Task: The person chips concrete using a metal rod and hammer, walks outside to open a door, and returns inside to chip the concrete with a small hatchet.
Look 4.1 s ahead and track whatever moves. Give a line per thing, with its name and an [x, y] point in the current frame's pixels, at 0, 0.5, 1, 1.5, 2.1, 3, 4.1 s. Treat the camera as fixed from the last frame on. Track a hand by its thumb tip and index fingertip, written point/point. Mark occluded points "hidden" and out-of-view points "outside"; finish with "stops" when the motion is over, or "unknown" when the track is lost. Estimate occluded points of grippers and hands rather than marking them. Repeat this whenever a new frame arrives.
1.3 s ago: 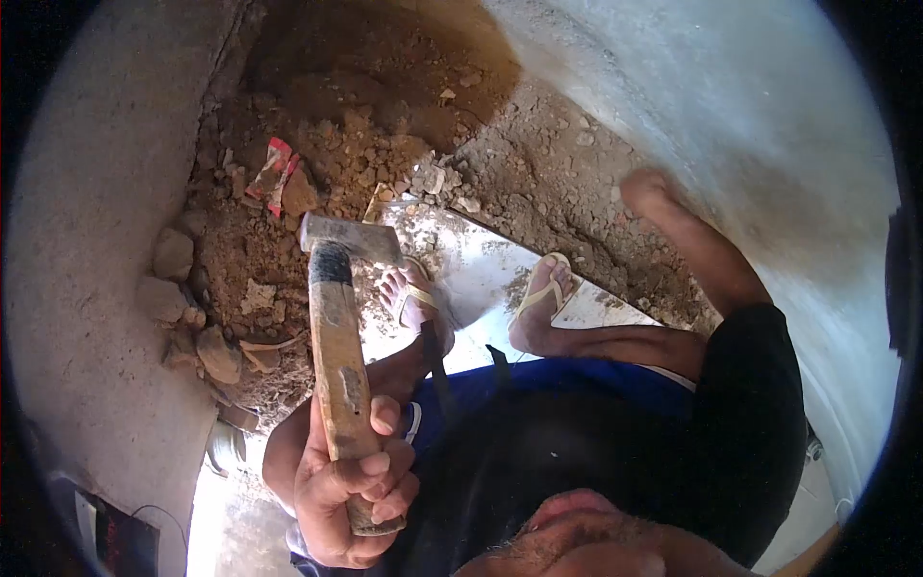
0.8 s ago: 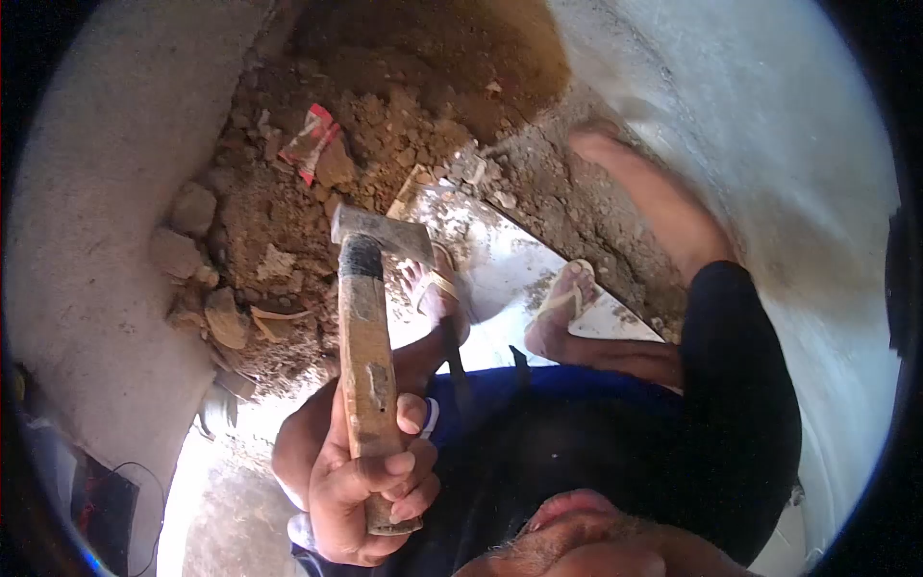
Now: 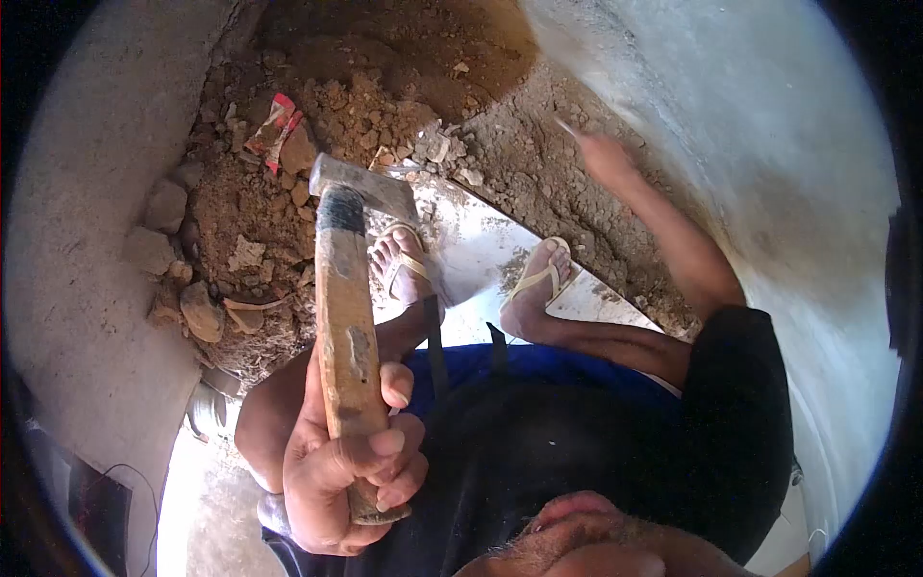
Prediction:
wooden-handled hammer: [346, 310] [335, 309] [323, 310] [326, 323] [344, 306] [320, 308] [321, 323]
metal rod: [568, 128] [561, 121] hidden hidden [519, 85] hidden [630, 228]
left hand: [391, 441]/[348, 317] [389, 450]/[341, 319] [373, 447]/[330, 318] [373, 454]/[333, 330] [394, 444]/[344, 316] [361, 445]/[330, 319] [365, 462]/[330, 335]
right hand: [579, 147]/[582, 139] [569, 135]/[567, 131] [574, 143]/[583, 146] [594, 155]/[589, 151] [542, 108]/[535, 98] [603, 194]/[608, 186] [611, 202]/[618, 204]

